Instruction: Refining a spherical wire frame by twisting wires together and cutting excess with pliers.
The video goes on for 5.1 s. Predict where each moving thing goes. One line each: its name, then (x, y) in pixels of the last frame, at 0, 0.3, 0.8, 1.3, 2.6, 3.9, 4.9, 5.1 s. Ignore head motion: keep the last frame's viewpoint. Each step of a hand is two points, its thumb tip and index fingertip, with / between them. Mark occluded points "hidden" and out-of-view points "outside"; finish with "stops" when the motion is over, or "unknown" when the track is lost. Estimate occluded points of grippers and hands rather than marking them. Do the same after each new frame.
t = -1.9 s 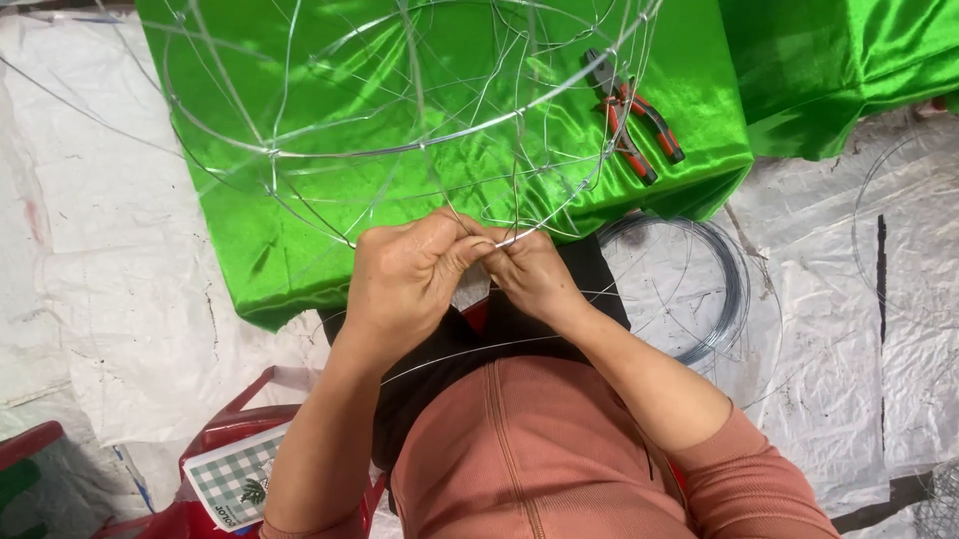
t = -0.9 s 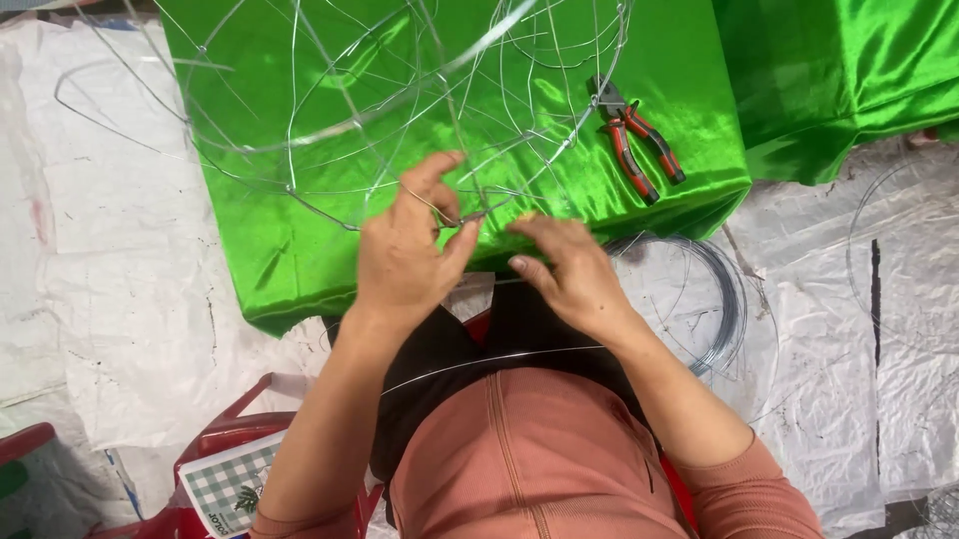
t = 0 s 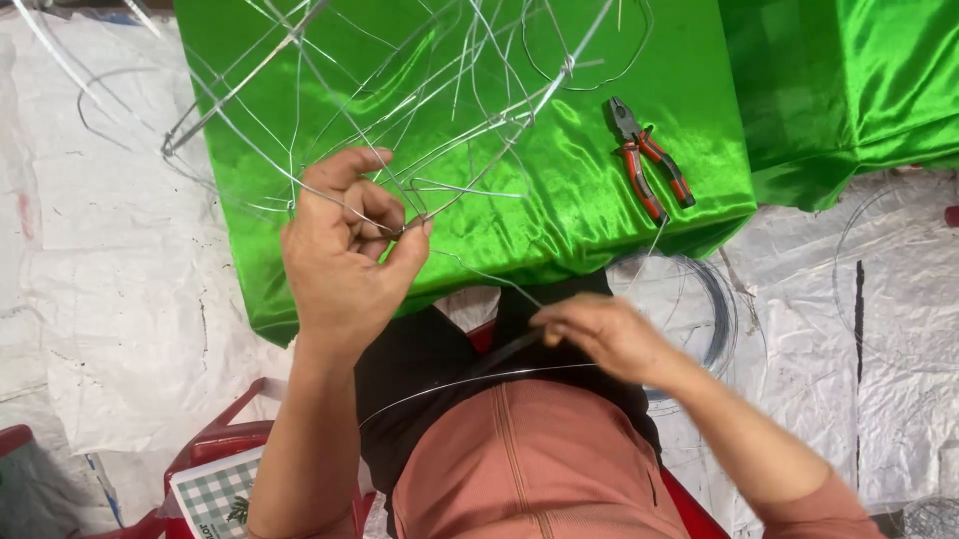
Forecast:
spherical wire frame: (382, 82) (412, 91) (461, 89) (461, 32) (408, 51) (378, 124) stops
loose length of thin wire: (524, 295) (581, 326) (581, 326) (581, 326) hidden hidden hidden (537, 410)
left hand: (424, 219)/(382, 166) (444, 240)/(412, 220) (474, 247)/(458, 199) (497, 232)/(477, 223) (481, 254)/(483, 242) (435, 436)/(424, 410) (450, 419)/(436, 402) (464, 399)/(468, 392)
right hand: (553, 329)/(532, 318) (618, 344)/(643, 304) (721, 223)/(714, 214) (554, 335)/(539, 296) (705, 268)/(696, 251) (638, 260)/(642, 245) (652, 344)/(643, 344) (654, 414)/(640, 410)

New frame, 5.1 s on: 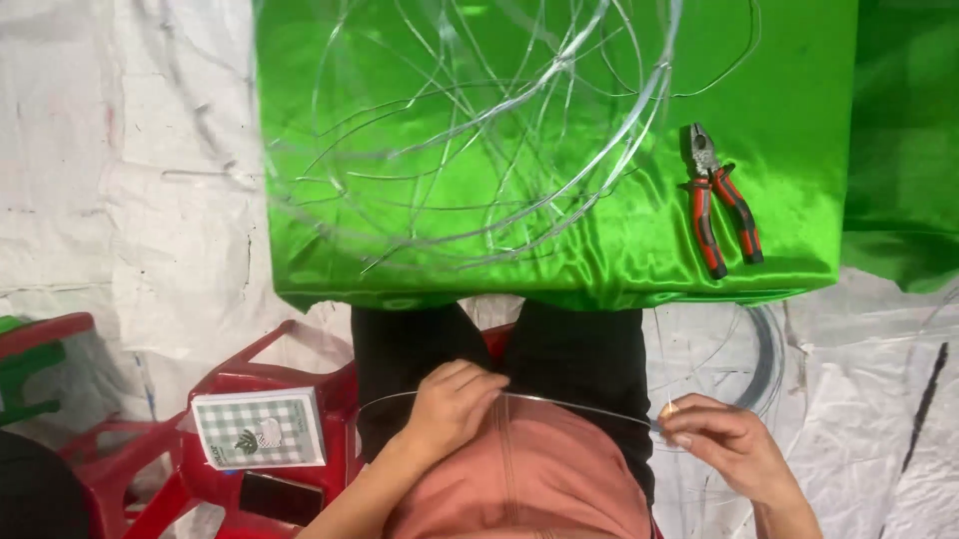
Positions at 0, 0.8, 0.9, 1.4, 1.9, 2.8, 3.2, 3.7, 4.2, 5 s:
spherical wire frame: (457, 105) (457, 105) (457, 105) (457, 105) (457, 105) (457, 105) (457, 105) (496, 101) (511, 93) (492, 108)
loose length of thin wire: (577, 406) (620, 468) (617, 471) (494, 371) (490, 329) (517, 379) (509, 362) stops
left hand: (500, 388)/(504, 382) (601, 429)/(605, 417) (592, 445)/(588, 433) (279, 372)/(281, 369) (325, 357)/(340, 332) (458, 402)/(455, 354) (495, 306)/(491, 271) (511, 267)/(519, 241) (502, 282)/(500, 257) (519, 268)/(498, 271)
right hand: (676, 439)/(663, 433) outside outside (655, 408)/(627, 390) (594, 381)/(589, 345) (623, 380)/(611, 370) (578, 344)/(567, 329) (544, 314)/(534, 301) (606, 267)/(606, 251) (512, 292)/(515, 261)

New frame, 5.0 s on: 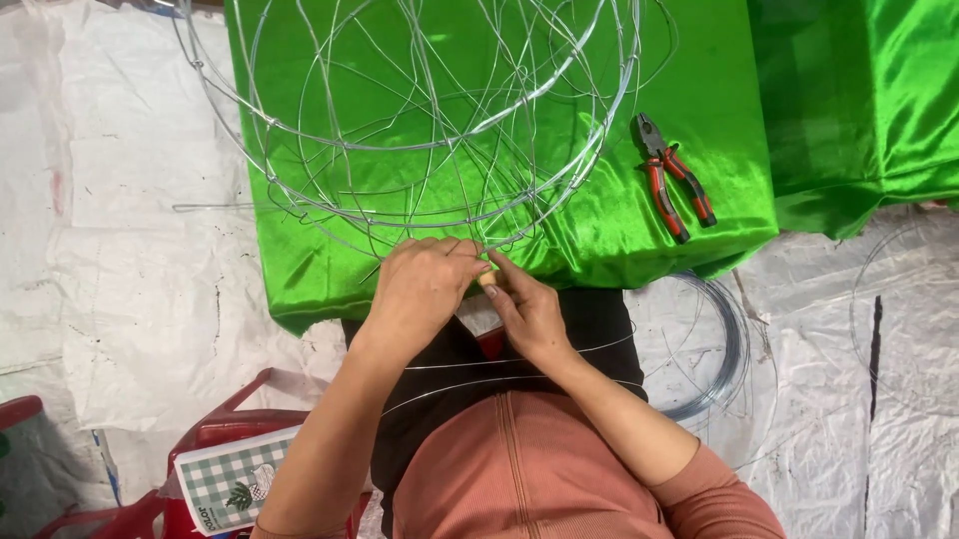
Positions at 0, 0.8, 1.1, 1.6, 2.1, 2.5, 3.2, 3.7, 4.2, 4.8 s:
red and black pliers: (668, 174) (668, 174) (668, 174) (668, 174) (661, 169) (724, 198) (526, 348) (510, 327) (514, 314) (523, 336)
left hand: (487, 265)/(467, 270) (512, 262)/(486, 270) (517, 260)/(492, 273) (514, 254)/(499, 241) (476, 296)/(474, 267) (501, 272)/(496, 246) (470, 289)/(474, 263) (490, 258)/(499, 245) (494, 251)/(514, 247) (505, 256)/(516, 245)
right hand: (487, 290)/(488, 257) (497, 265)/(497, 268) (500, 260)/(505, 268) (515, 260)/(517, 256) (652, 192)/(670, 177) (740, 192)/(732, 185) (540, 404)/(542, 375) (533, 387)/(516, 350) (521, 361)/(527, 345) (531, 386)/(527, 367)

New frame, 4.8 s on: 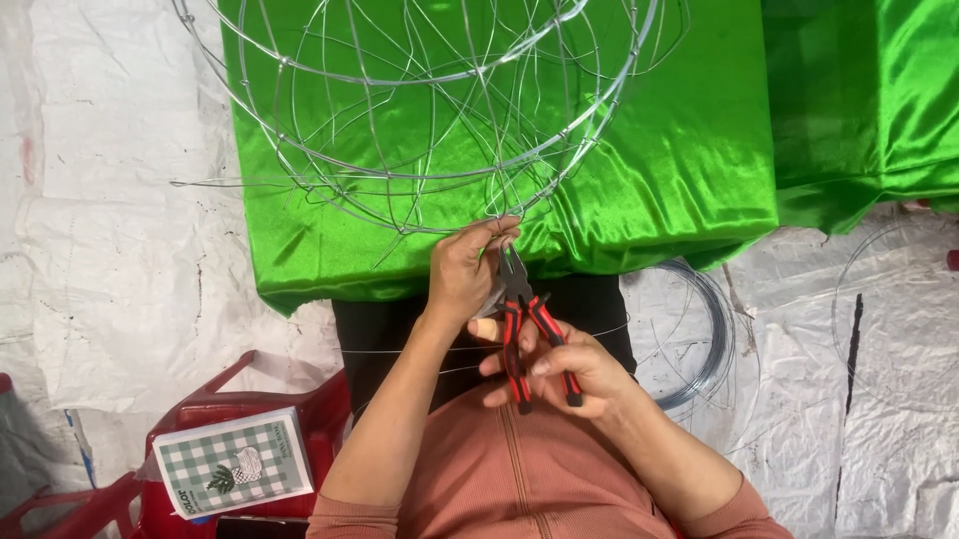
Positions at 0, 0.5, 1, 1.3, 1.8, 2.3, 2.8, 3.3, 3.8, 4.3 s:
spherical wire frame: (432, 82) (425, 76) (424, 75) (430, 65) (421, 69) (419, 67) (422, 67) (423, 66) (418, 60) (425, 48)
red and black pliers: (529, 320) (524, 306) (532, 321) (526, 303) (582, 306) (570, 288) (558, 283) (556, 280) (566, 288) (629, 289)
left hand: (507, 239)/(520, 227) (507, 247)/(520, 225) (480, 248)/(485, 220) (516, 215)/(518, 190) (521, 218)/(522, 179) (552, 199)/(548, 158) (556, 189)/(559, 178) (557, 184)/(560, 187) (560, 195)/(561, 180) (524, 233)/(508, 184)
right hand: (533, 372)/(530, 352) (528, 357)/(527, 330) (531, 380)/(522, 344) (516, 349)/(512, 319) (561, 354)/(555, 327) (568, 349)/(568, 316) (549, 345)/(552, 313) (530, 323)/(545, 310) (539, 320)/(543, 297) (592, 337)/(591, 294)

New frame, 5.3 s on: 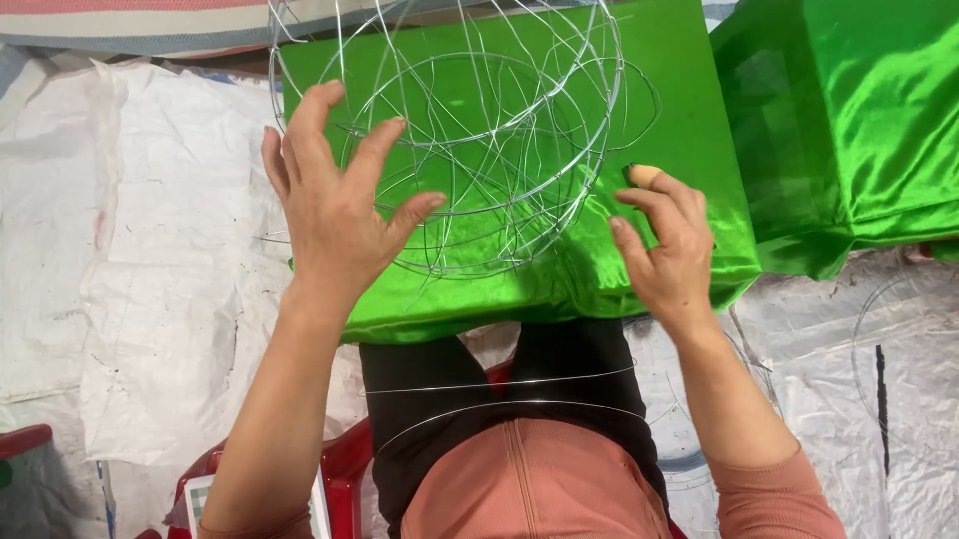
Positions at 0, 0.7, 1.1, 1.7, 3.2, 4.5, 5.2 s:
spherical wire frame: (450, 117) (450, 112) (477, 134) (478, 140) (472, 143) (485, 107) (464, 120)
left hand: (434, 194)/(396, 130) (426, 182)/(416, 144) (449, 183)/(471, 137) (530, 240)/(492, 194) (369, 328)/(367, 307) (419, 290)/(408, 260) (437, 290)/(440, 264)
right hand: (612, 219)/(620, 195) (529, 202)/(557, 118) (560, 190)/(575, 119) (570, 289)/(562, 279) (599, 283)/(596, 268) (521, 210)/(526, 211) (497, 237)/(505, 236)

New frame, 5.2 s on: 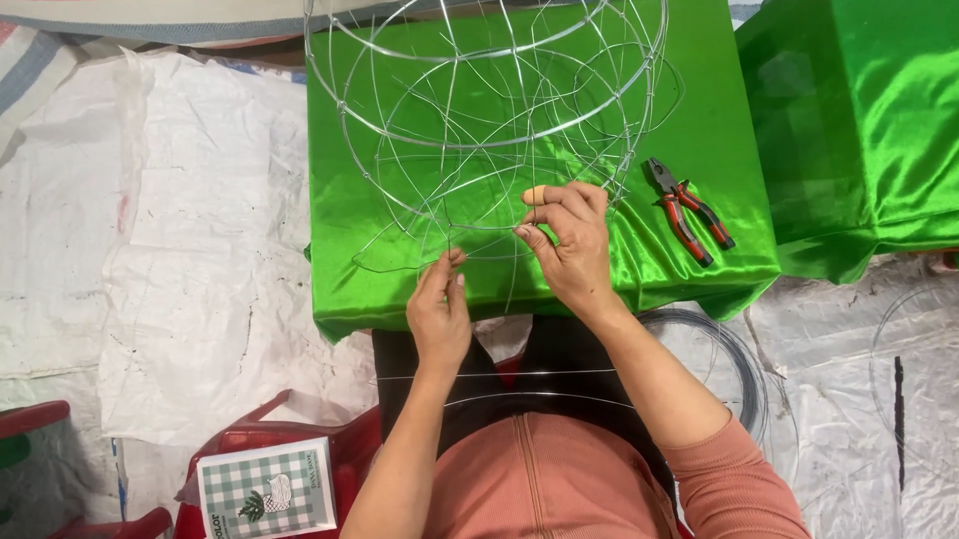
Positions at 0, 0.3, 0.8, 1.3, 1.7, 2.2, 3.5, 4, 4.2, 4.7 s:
spherical wire frame: (487, 108) (488, 112) (482, 105) (468, 121) (488, 113) (488, 113) (474, 84) (478, 73) (480, 82) (488, 75)
left hand: (453, 277)/(457, 251) (438, 269)/(451, 261) (443, 271)/(458, 262) (452, 284)/(459, 271) (472, 320)/(459, 284) (329, 169)/(284, 120) (345, 14)/outside outside outside outside
right hand: (515, 224)/(524, 224) (589, 254)/(588, 245) (555, 239)/(553, 246) (551, 259)/(549, 253) (579, 305)/(587, 275) (640, 152)/(675, 105) outside outside outside outside

